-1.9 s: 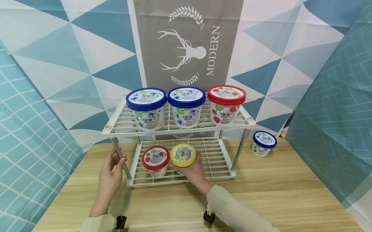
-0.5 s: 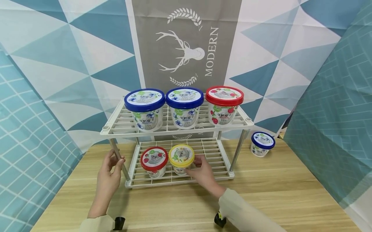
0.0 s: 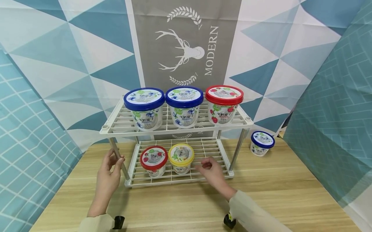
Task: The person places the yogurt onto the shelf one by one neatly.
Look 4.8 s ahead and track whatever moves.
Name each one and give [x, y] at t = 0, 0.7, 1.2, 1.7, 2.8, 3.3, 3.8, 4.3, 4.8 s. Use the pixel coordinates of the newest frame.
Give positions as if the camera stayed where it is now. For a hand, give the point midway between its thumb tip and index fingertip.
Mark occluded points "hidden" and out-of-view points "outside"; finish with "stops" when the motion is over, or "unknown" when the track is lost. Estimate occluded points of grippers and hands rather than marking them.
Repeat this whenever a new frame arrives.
right hand: [196, 166] [208, 168] [219, 171] [234, 172] [266, 159] [269, 153] [268, 151] [265, 149] [262, 148]

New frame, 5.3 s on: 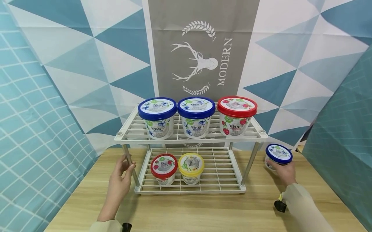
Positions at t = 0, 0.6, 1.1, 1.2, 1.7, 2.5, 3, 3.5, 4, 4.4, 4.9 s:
small yogurt cup with blue lid: [278, 157] [277, 157] [279, 159] [279, 160] [279, 162] [277, 166] [276, 171] [276, 174] [278, 177] [278, 179] [278, 183]
right hand: [276, 159] [279, 158] [280, 160] [280, 161] [281, 163] [279, 167] [278, 172] [278, 175] [281, 179] [281, 182] [281, 185]

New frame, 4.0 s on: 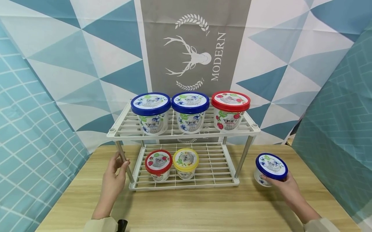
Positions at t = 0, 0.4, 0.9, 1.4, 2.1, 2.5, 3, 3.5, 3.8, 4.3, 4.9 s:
small yogurt cup with blue lid: [270, 170] [270, 172] [270, 176] [268, 179] [265, 181] [261, 183] [256, 183] [251, 183] [249, 183] [247, 182] [243, 182]
right hand: [272, 172] [273, 175] [272, 177] [270, 180] [266, 183] [262, 185] [257, 185] [252, 186] [250, 186] [247, 186] [243, 185]

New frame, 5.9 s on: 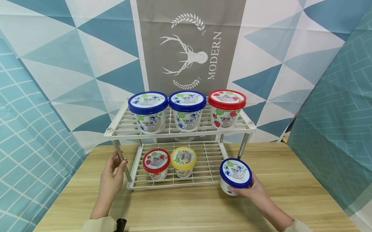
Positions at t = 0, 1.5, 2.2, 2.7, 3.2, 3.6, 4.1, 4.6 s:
small yogurt cup with blue lid: [235, 177] [223, 171] [219, 168] [217, 167] [217, 165] [216, 165] stops
right hand: [235, 179] [222, 173] [218, 171] [215, 168] [215, 167] stops

